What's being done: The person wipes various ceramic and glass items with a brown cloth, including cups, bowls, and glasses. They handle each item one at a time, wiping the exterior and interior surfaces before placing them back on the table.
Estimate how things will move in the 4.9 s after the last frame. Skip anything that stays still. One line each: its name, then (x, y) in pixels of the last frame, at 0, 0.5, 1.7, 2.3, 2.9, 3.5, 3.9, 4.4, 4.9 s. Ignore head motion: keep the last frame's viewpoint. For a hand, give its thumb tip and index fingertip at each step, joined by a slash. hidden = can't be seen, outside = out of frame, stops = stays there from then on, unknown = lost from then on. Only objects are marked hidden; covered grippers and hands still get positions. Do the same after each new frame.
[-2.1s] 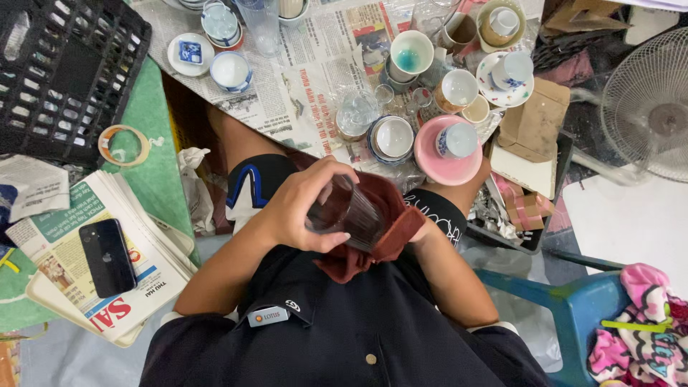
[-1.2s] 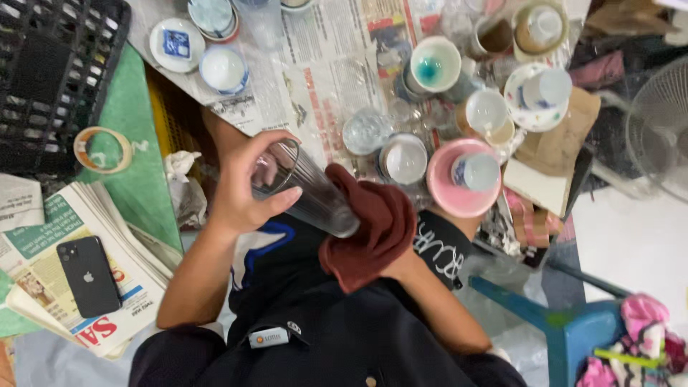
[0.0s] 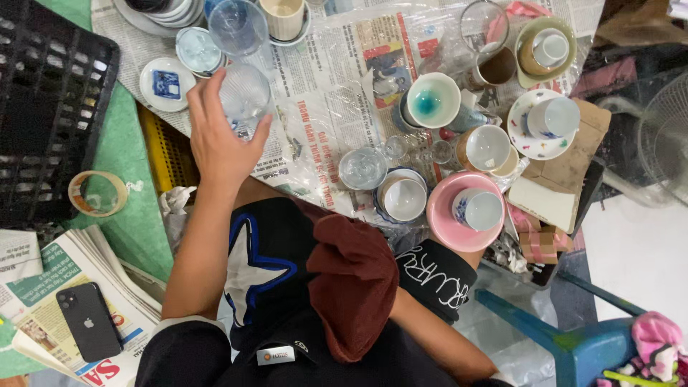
brown cloth: (353, 285) (380, 291) (387, 335) (349, 365) (385, 352) (321, 383) (308, 363) (338, 373) outside
tall clear glass: (478, 37) (478, 37) (371, 264) outside (310, 327) (325, 347) hidden hidden hidden
left hand: (268, 119)/(220, 71) (416, 105)/(417, 51) (315, 262)/(400, 134) outside/(339, 376) (303, 353)/(307, 265) (345, 340)/(360, 283) (337, 317)/(356, 291) (345, 298)/(360, 272) (342, 365)/(363, 325)
right hand: (322, 261)/(317, 237) (350, 271)/(348, 249) (356, 316)/(348, 278) (310, 370)/(286, 336) (340, 380)/(338, 312) outside/(315, 362) outside outside outside

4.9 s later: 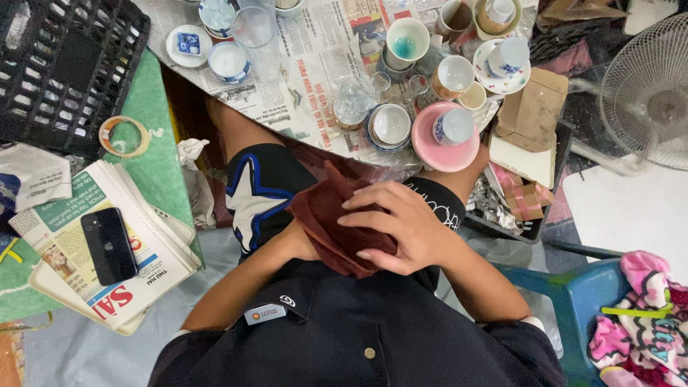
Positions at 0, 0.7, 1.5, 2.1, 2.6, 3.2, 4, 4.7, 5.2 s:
brown cloth: (328, 220) (340, 231) (362, 193) (407, 208) (335, 242) (324, 251) (337, 219) (329, 262) (325, 243)
tall clear glass: hidden (312, 264) (352, 221) (383, 188) (356, 199) (324, 212) (314, 194) (324, 220) (324, 196)
left hand: (354, 254)/(369, 212) (350, 261)/(377, 236) (371, 259)/(370, 224) (376, 224)/(386, 180) (347, 236)/(362, 184) (329, 258)/(367, 193) (349, 209)/(323, 157) (332, 257)/(335, 196) (327, 205)/(345, 162)
right hand: (362, 254)/(345, 220) (386, 249)/(366, 216) (356, 242)/(357, 204) (400, 231)/(406, 172) (372, 278)/(344, 219) (352, 281)/(321, 244) (325, 246)/(327, 198) (339, 259)/(328, 199) (351, 264)/(321, 215)

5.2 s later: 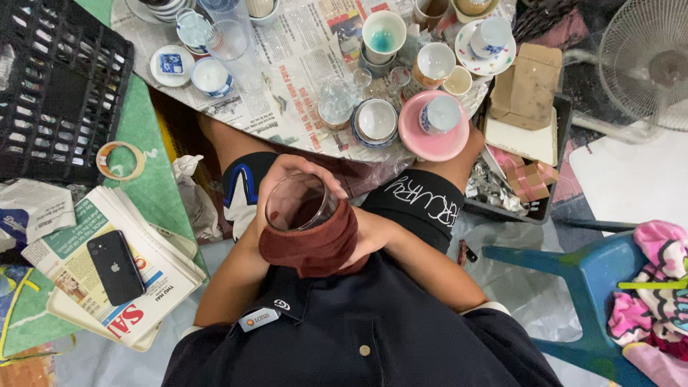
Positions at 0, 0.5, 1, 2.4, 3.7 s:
brown cloth: (312, 249) (344, 204) (312, 251) (323, 238) (327, 247)
tall clear glass: (301, 204) (308, 193) (303, 211) (270, 217) (312, 201)
left hand: (293, 216)/(313, 170) (342, 204)/(301, 173) (282, 226)/(310, 184) (249, 246)/(241, 191) (326, 227)/(316, 162)
right hand: (338, 269)/(307, 222) (313, 229)/(311, 184) (333, 266)/(306, 212) (346, 221)/(309, 198) (324, 240)/(322, 184)

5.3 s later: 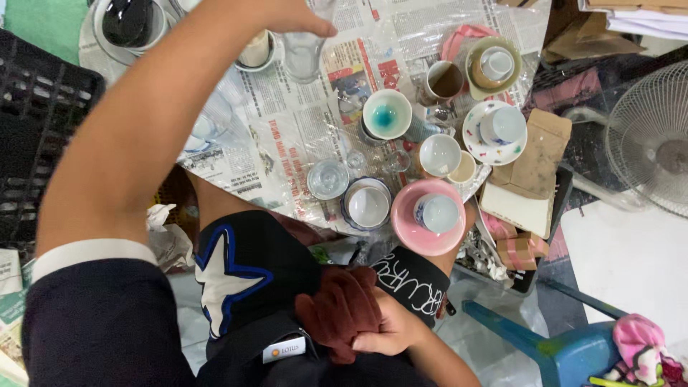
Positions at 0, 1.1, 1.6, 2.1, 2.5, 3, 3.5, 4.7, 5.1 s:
brown cloth: (342, 310) (334, 283) (353, 276) (355, 271) (374, 300) (312, 380) (341, 332) (339, 302) (329, 322)
white cup with teal interior: (386, 114) (386, 114) (397, 109) (379, 125) (287, 236) (302, 292) (321, 361) (323, 317) (318, 326)
right hand: (358, 344)/(341, 318) (360, 309)/(338, 298) (388, 294)/(349, 278) (379, 304)/(359, 292) (410, 334)/(418, 317) outside (330, 352)/(320, 332) (326, 323)/(330, 304) (330, 319)/(325, 303)

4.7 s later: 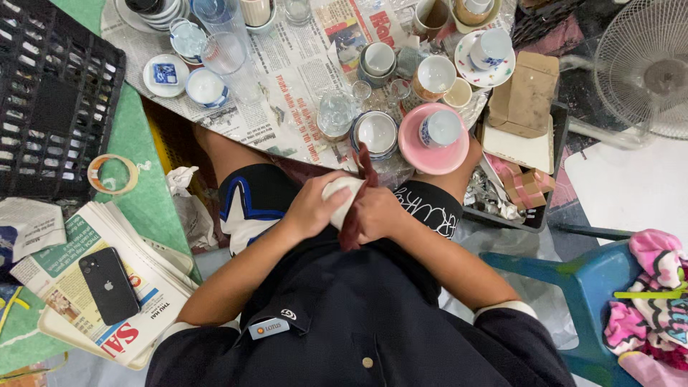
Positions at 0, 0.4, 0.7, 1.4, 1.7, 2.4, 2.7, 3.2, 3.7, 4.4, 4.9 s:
brown cloth: (356, 210) (349, 223) (369, 226) (385, 161) (347, 200) (325, 229) (333, 233) (371, 230) (327, 231) (347, 222) (379, 220)
white cup with teal interior: (343, 200) (339, 197) (344, 211) (330, 194) (315, 211) (326, 214) (333, 216) (344, 219) (340, 215) (334, 210) (354, 213)
left hand: (346, 193)/(355, 188) (347, 195)/(352, 181) (363, 237)/(354, 179) (311, 180)/(336, 164) (321, 187)/(339, 171) (338, 216)/(349, 191) (349, 224)/(344, 186) (360, 235)/(350, 189) (346, 233)/(360, 191) (361, 219)/(347, 171) (370, 221)/(360, 178)
right hand: (345, 230)/(347, 212) (349, 221)/(343, 207) (350, 215)/(334, 207) (343, 234)/(342, 192) (346, 254)/(318, 210) (326, 240)/(305, 191) (322, 232)/(331, 188) (325, 242)/(330, 177) (333, 240)/(306, 203) (340, 226)/(356, 187) (366, 189)/(360, 152)

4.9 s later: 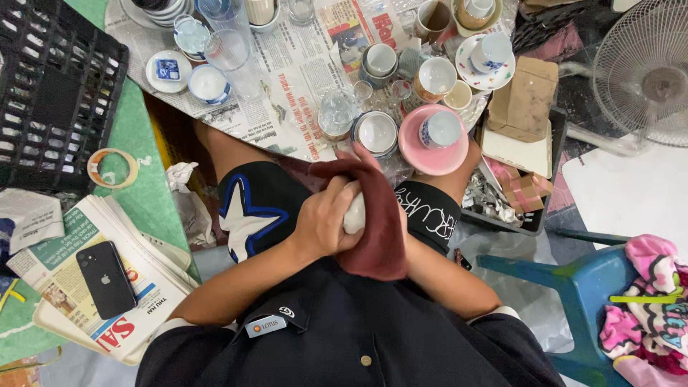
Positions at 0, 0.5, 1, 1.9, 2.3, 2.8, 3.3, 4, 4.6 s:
brown cloth: (378, 220) (378, 209) (321, 216) (338, 204) (330, 188) (356, 198) (348, 202) stops
white cup with teal interior: (354, 213) (354, 210) hidden hidden (333, 175) (342, 200) (333, 195) (337, 208) hidden
left hand: (369, 220)/(360, 178) (369, 223)/(362, 182) (356, 224)/(357, 171) (325, 188)/(327, 164) (324, 189)/(319, 164) (346, 228)/(339, 197) (341, 212)/(331, 175) (335, 212)/(333, 200) (344, 215)/(345, 178)
right hand: (365, 189)/(359, 153) (350, 220)/(366, 170) (336, 221)/(329, 175) (346, 191)/(348, 162) (348, 195)/(352, 166) (359, 193)/(365, 180) (366, 194)/(355, 171) (349, 206)/(350, 188) (356, 203)/(350, 185)

